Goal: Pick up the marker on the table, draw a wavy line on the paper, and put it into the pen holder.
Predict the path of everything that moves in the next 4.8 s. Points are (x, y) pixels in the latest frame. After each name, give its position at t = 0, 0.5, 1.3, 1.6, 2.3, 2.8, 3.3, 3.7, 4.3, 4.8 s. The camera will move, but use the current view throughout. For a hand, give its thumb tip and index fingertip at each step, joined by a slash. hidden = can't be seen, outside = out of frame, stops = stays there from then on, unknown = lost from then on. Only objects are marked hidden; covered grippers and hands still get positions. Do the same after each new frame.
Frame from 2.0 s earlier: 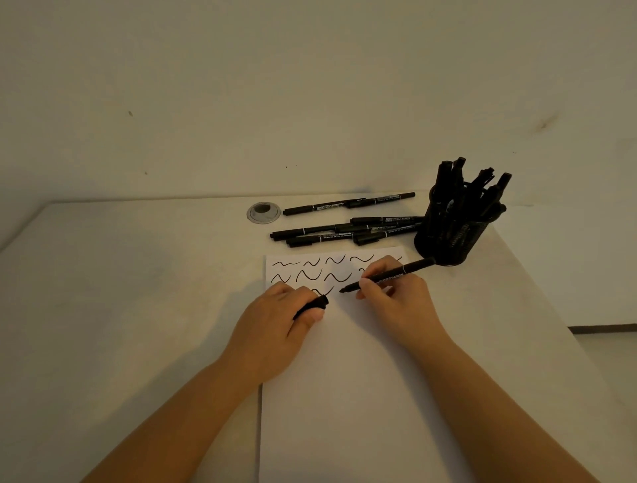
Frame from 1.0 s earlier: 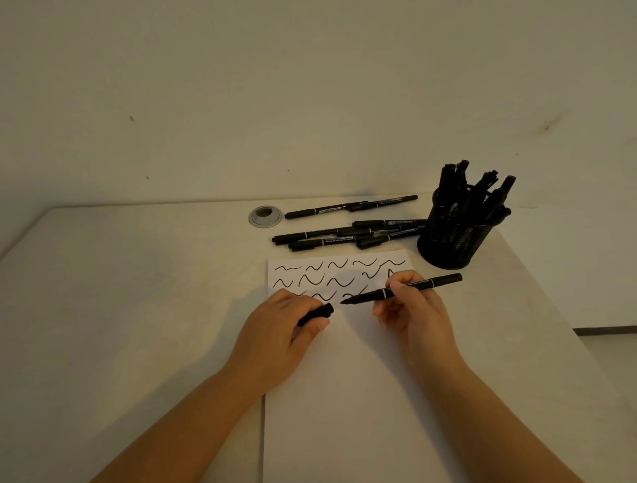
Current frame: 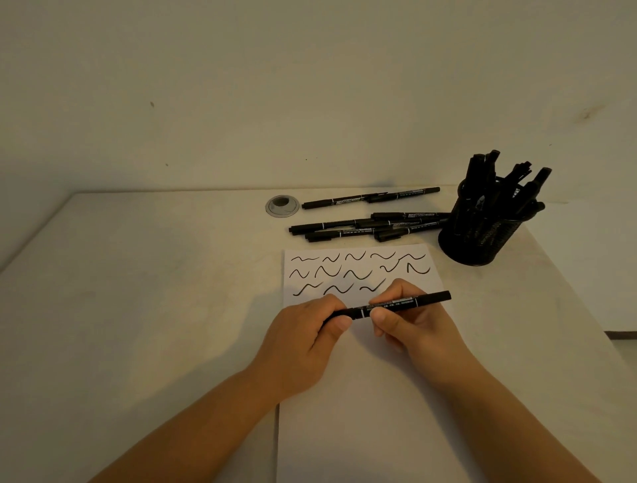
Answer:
black marker: (386, 307) (385, 300) (373, 279) (438, 263) (597, 165) (530, 195) hidden hidden hidden hidden
black marker: (388, 224) (388, 224) (388, 224) (388, 224) (388, 224) (391, 217) (398, 186) (406, 209) (419, 265) (501, 269)
left hand: (351, 311)/(345, 322) (349, 311)/(352, 317) (362, 258)/(359, 262) (415, 199)/(415, 201) (399, 212)/(392, 209) (392, 214)/(384, 213) (383, 193)/(379, 193) (385, 223)/(393, 227) (390, 294)/(403, 302) (383, 317)/(372, 314)
right hand: (368, 311)/(372, 314) (370, 305)/(368, 301) (379, 291)/(376, 277) (427, 243)/(430, 228) (599, 152)/outside (523, 197)/(543, 163) (511, 209)/(525, 178) (505, 215)/(528, 174) (409, 261)/(392, 274) (487, 255)/(465, 272)

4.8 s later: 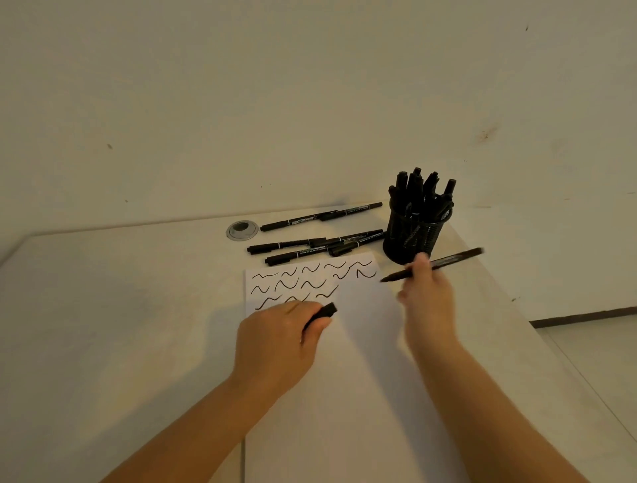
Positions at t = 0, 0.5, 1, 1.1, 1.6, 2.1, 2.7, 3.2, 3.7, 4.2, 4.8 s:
black marker: (432, 265) (401, 273) (411, 275) (427, 272) (392, 285) (384, 293) (354, 308) (354, 310) (334, 298) (341, 271) (452, 184)
left hand: (330, 313)/(324, 314) (328, 319)/(327, 317) (326, 319)/(327, 319) (326, 320)/(327, 320) (321, 314)/(320, 325) (325, 319)/(327, 324) (317, 313)/(316, 326) (312, 315)/(313, 331) (302, 303)/(303, 300) (342, 263)/(341, 253) (346, 242)/(342, 232)
right hand: (414, 253)/(397, 268) (379, 270)/(375, 272) (388, 272)/(387, 276) (401, 267)/(401, 267) (384, 271)/(370, 279) (368, 282)/(365, 292) (332, 307)/(332, 310) (331, 312)/(327, 311) (369, 285)/(366, 288) (336, 279)/(335, 269) (458, 162)/(494, 120)

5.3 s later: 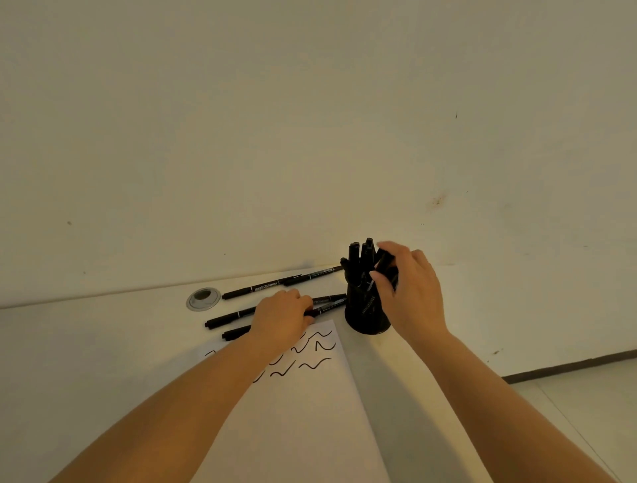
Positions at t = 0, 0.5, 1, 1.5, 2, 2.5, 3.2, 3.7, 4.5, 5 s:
black marker: (318, 310) (300, 295) (280, 374) (319, 345) (238, 400) (266, 389) (244, 396) (211, 421) (211, 423) (206, 404)
left hand: (315, 309)/(311, 300) (281, 298)/(279, 299) (257, 402)/(265, 424) (169, 458)/(193, 439) (178, 450)/(200, 434) (176, 449)/(200, 437) (179, 444)/(181, 453) (180, 446)/(180, 456) (181, 445)/(180, 465) (177, 404)/(173, 407)
right hand: (373, 270)/(378, 241) (371, 283)/(374, 261) (263, 378)/(242, 394) (291, 341)/(284, 348) (216, 402)/(213, 403) (244, 386)/(243, 392) (236, 390)/(229, 407) (201, 423)/(202, 426) (193, 433)/(201, 430) (231, 400)/(224, 396)

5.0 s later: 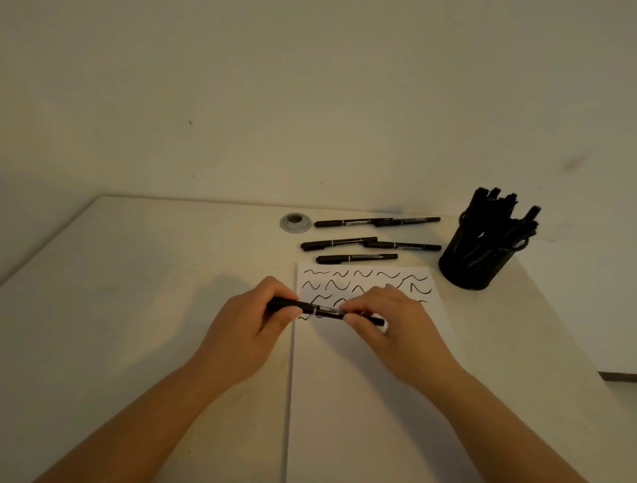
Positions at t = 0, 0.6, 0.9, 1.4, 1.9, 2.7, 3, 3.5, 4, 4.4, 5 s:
black marker: (326, 312) (472, 247) (556, 196) (498, 220) hidden hidden hidden hidden hidden hidden hidden
black marker: (356, 258) (356, 258) (356, 258) (358, 255) (365, 238) (396, 291) (450, 279) (401, 297) (387, 313) (419, 309) (423, 296)
left hand: (296, 306)/(298, 307) (343, 248)/(348, 241) (345, 248)/(343, 242) (343, 252)/(336, 249) (345, 239)/(341, 239) (369, 309)/(365, 339) (344, 330)/(319, 346) (334, 353)/(337, 351) (334, 351)/(336, 350) (329, 350)/(335, 350) (340, 308)/(338, 305)
right hand: (345, 314)/(337, 310) (465, 235)/(470, 220) (550, 196)/(601, 144) (492, 221)/(505, 177) (491, 228)/(504, 201) (377, 292)/(363, 302) (445, 263)/(430, 280) (373, 292)/(371, 297) (362, 313)/(364, 316) (390, 303)/(394, 310) (412, 283)/(396, 290)

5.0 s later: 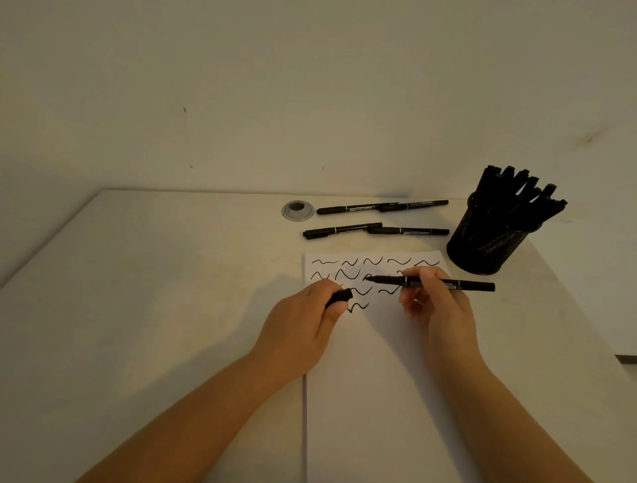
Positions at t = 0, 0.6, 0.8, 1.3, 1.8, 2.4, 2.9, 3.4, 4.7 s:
black marker: (430, 283) (414, 289) (398, 295) (382, 301) (380, 304) (373, 290) (397, 282) (489, 213) (513, 208)
black marker: (342, 230) (342, 230) (342, 230) (342, 230) (342, 230) (342, 230) (342, 230) (342, 230) (368, 214)
left hand: (344, 297)/(342, 294) (347, 309)/(347, 312) (349, 313)/(350, 314) (349, 309)/(347, 315) (342, 313)/(343, 326) (336, 296)/(336, 296) (398, 276)/(397, 273) (350, 235)/(350, 231) (350, 221)/(351, 219)
right hand: (419, 269)/(401, 277) (406, 281)/(405, 289) (394, 285)/(396, 295) (370, 297)/(369, 302) (363, 305)/(365, 307) (396, 277)/(393, 288) (383, 289)/(377, 279) (476, 216)/(471, 193) (509, 200)/(508, 190)

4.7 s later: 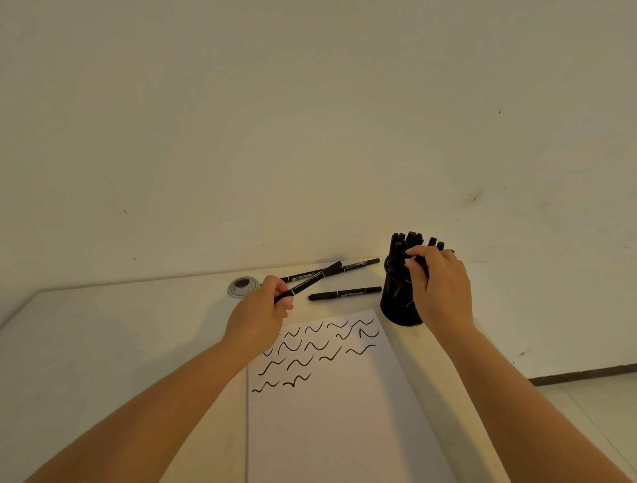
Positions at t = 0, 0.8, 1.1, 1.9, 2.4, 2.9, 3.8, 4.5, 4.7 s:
black marker: (305, 284) (358, 297) (361, 304) (361, 358) (399, 344) (374, 353) (343, 367) (345, 366) (339, 361)
left hand: (287, 294)/(288, 292) (336, 318)/(335, 316) (330, 324)/(329, 348) (286, 348)/(289, 354) (285, 352)/(290, 353) (299, 365)/(301, 357) (310, 374)/(310, 375) (315, 376)/(312, 378) (307, 367)/(304, 364)
right hand: (412, 261)/(410, 253) (357, 284)/(345, 302) (344, 294)/(334, 321) (335, 365)/(335, 365) (371, 340)/(374, 346) (370, 335)/(352, 348) (332, 364)/(332, 369) (332, 366)/(332, 366) (339, 355)/(334, 359)

